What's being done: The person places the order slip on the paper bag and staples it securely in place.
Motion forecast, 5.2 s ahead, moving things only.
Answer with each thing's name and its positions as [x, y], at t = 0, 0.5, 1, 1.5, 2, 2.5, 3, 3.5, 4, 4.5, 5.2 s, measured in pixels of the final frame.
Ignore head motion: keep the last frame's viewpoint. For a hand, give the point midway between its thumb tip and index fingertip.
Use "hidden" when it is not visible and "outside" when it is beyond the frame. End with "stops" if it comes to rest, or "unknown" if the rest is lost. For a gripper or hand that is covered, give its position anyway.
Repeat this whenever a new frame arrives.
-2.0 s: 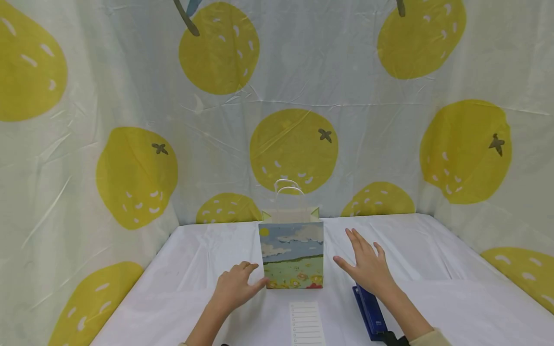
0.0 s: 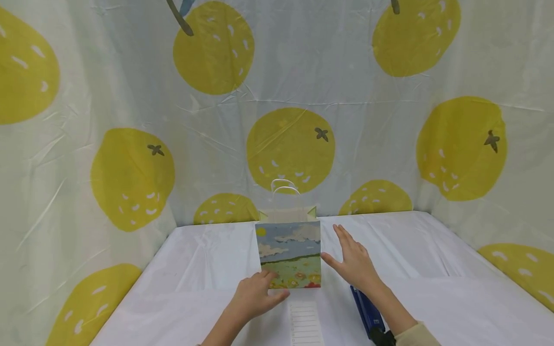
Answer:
left hand: [288, 288] [291, 289] [294, 292] [297, 297] [300, 302] [303, 304] [305, 308] stops

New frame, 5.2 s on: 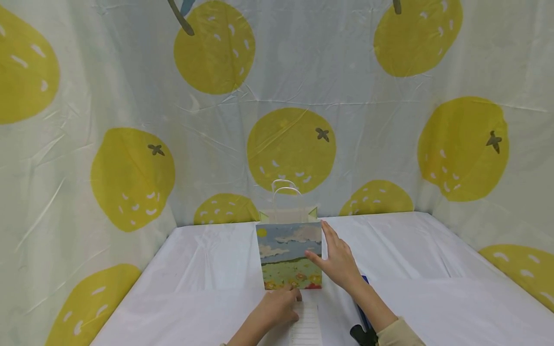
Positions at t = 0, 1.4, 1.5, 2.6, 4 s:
white order slip: [305, 326] [301, 317] [301, 315] [294, 291] [293, 261]
left hand: [306, 314] [306, 292] [306, 290] [297, 269] [291, 245]

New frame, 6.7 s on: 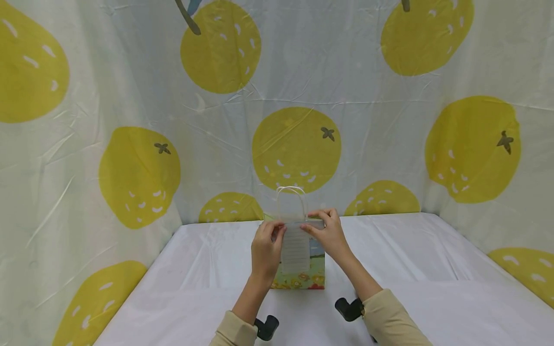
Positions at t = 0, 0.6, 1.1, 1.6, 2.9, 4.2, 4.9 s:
left hand: [291, 228] [290, 227] [288, 226] [281, 221] [287, 226] stops
right hand: [309, 223] [308, 225] [308, 226] [308, 226] [309, 228] [328, 227] [343, 241]

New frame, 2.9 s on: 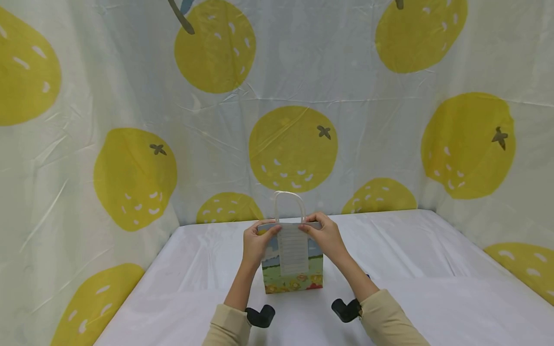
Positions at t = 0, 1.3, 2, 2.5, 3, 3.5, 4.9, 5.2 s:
right hand: [307, 227] [325, 226] [340, 239] [351, 253] [358, 269] [365, 281] [380, 308] [380, 307]

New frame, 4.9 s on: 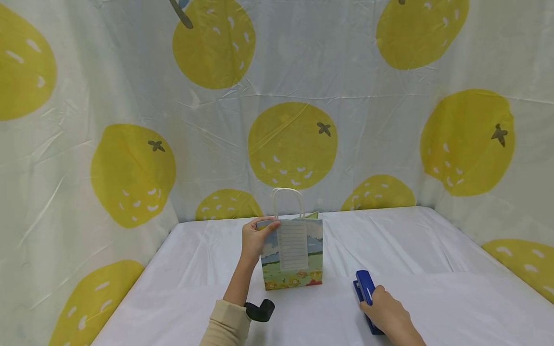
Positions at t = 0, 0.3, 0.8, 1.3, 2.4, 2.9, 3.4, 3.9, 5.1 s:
blue stapler: [368, 301] [369, 301] [365, 291] [355, 269] [343, 221] [336, 209] [330, 203] [327, 194] [312, 187]
right hand: [379, 304] [380, 303] [372, 292] [360, 272] [350, 225] [344, 212] [348, 198] [340, 190] [326, 183]

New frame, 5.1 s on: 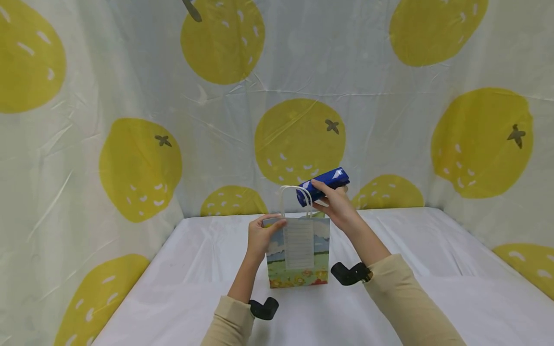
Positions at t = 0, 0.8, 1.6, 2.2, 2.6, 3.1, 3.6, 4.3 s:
blue stapler: [323, 186] [307, 195] [299, 202] stops
right hand: [334, 182] [315, 193] [305, 198] stops

